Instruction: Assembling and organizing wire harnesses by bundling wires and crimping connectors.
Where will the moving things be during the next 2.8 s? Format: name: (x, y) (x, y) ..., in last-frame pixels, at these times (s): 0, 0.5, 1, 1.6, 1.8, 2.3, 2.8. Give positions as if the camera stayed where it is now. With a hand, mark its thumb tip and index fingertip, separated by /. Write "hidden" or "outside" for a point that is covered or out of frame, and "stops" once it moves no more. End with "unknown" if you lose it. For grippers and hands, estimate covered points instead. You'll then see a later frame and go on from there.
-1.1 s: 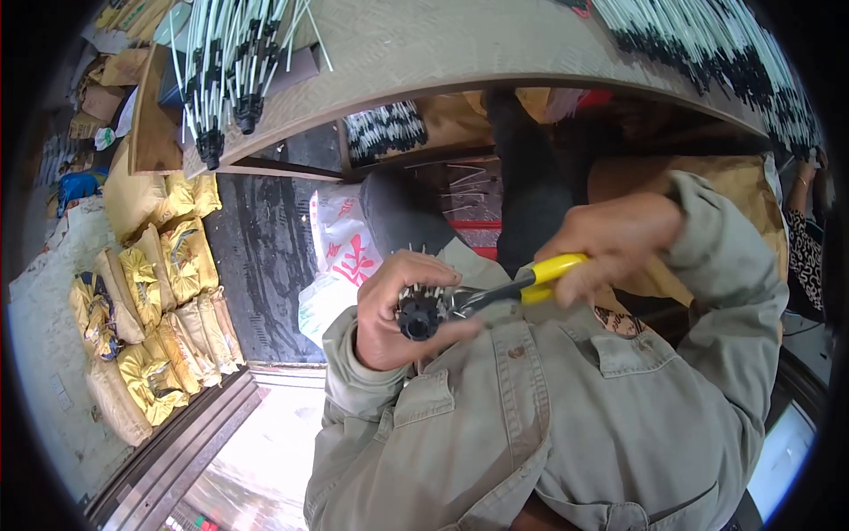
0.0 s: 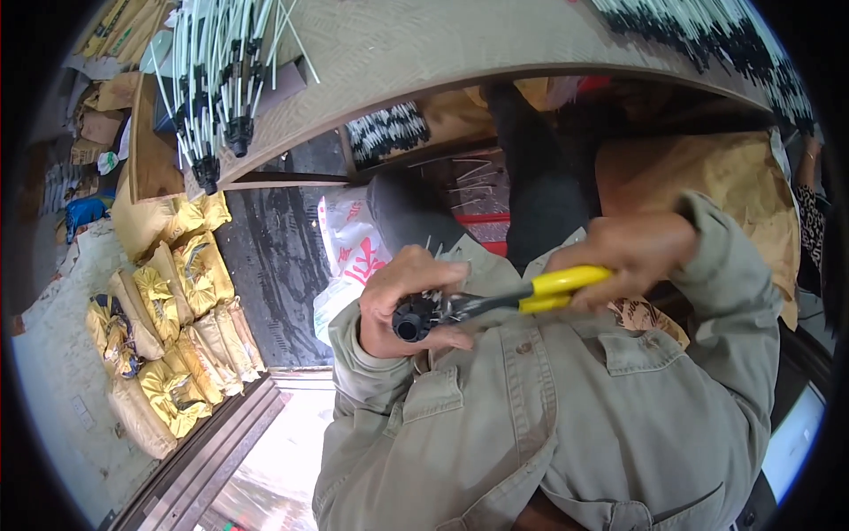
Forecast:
yellow-handled pliers: (517, 296) (498, 261) (477, 254) (492, 262) (494, 269) (494, 265) (485, 271)
umbrella rib assembly with black hub: (418, 313) (421, 299) (401, 290) (395, 302) (395, 307) (397, 298) (401, 299)
left hand: (472, 347)/(453, 277) (485, 326)/(451, 259) (467, 305)/(431, 254) (458, 329)/(431, 270) (459, 338)/(429, 276) (463, 323)/(430, 269) (465, 307)/(433, 269)
right hand: (573, 301)/(534, 272) (578, 264)/(548, 230) (530, 249)/(531, 225) (543, 297)/(539, 257) (543, 303)/(535, 266) (532, 294)/(529, 265) (538, 274)/(525, 258)

